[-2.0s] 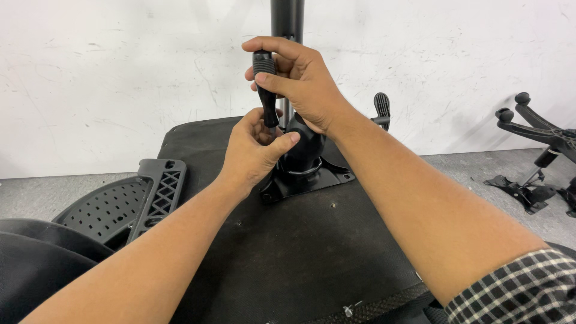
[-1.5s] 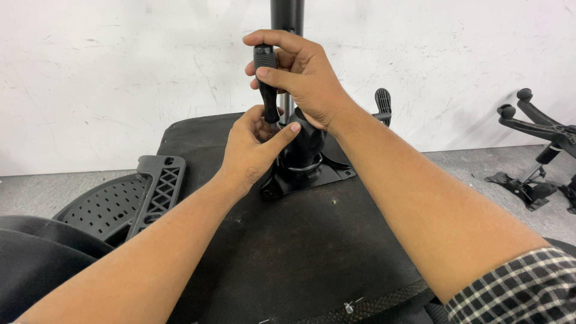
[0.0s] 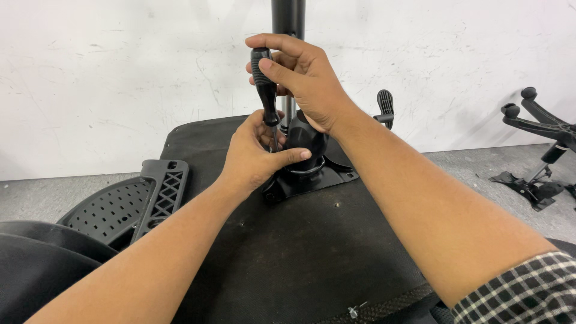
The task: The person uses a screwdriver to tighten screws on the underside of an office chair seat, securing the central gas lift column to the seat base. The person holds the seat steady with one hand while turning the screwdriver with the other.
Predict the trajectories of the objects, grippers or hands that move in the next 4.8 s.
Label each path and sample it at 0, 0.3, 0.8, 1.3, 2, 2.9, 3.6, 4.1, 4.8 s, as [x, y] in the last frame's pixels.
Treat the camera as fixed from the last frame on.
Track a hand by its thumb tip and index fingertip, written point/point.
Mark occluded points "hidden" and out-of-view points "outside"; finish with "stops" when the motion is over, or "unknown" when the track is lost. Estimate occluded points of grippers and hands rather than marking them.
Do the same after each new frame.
black-handled screwdriver: [268, 101] [268, 102] [269, 106] [270, 103] [273, 106] [277, 113] [275, 104] stops
left hand: [310, 155]/[283, 120] [303, 143]/[281, 131] [311, 147]/[283, 126] [304, 138]/[279, 130] [311, 150]/[287, 131] [306, 144]/[293, 137] [304, 152]/[270, 114] [299, 146]/[283, 130] [286, 134]/[284, 142]
right hand: [259, 67]/[250, 44] [257, 75]/[247, 45] [256, 85]/[248, 50] [262, 66]/[248, 45] [252, 79]/[248, 49] [255, 78]/[253, 56] [259, 73]/[262, 40] [261, 71]/[256, 39] [269, 75]/[259, 38]

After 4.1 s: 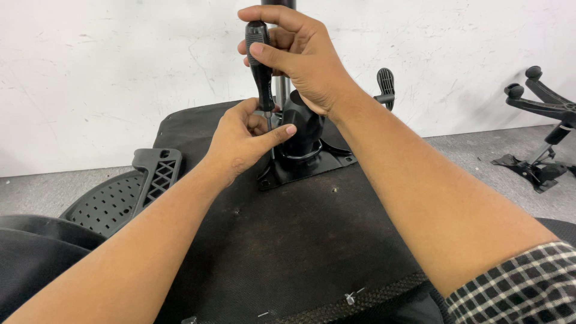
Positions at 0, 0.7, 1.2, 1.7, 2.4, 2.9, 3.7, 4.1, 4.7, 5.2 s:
black-handled screwdriver: [264, 87] [265, 86] [262, 87] [265, 83] [267, 78] [266, 84] [273, 79] [272, 82] stops
left hand: [293, 131]/[276, 116] [280, 120]/[278, 128] [283, 113]/[275, 105] [277, 108]/[267, 108] [272, 151]/[268, 144] [269, 153]/[262, 155] [277, 142]/[270, 146] [274, 152]/[269, 146] [269, 147]/[268, 133] [271, 147]/[275, 126]
right hand: [249, 53]/[243, 17] [259, 57]/[247, 17] [251, 60]/[241, 16] [255, 53]/[255, 10] [261, 41]/[263, 11] [256, 47]/[259, 14] [262, 38]/[265, 13] [260, 45]/[263, 17] [259, 45]/[263, 15] [259, 49]/[254, 20]

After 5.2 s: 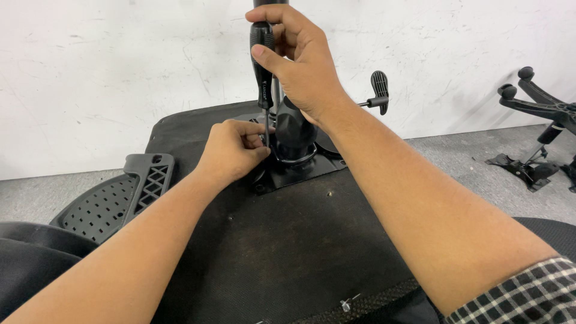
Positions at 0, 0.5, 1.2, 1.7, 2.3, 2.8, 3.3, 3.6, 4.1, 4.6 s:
left hand: [265, 151]/[270, 130] [277, 149]/[267, 143] [271, 141]/[266, 138] [279, 155]/[261, 147] [269, 152]/[265, 143] [268, 148]/[263, 145] [267, 149]/[263, 143] [268, 149]/[262, 145] [268, 147]/[265, 141] [268, 149]/[267, 142]
right hand: [252, 53]/[247, 24] [255, 59]/[243, 23] [256, 62]/[246, 26] [239, 31]/[228, 35] [231, 54]/[230, 27] [239, 45]/[231, 23] [235, 57]/[230, 24] [251, 44]/[236, 19] [250, 41]/[231, 21] [239, 46]/[227, 25]

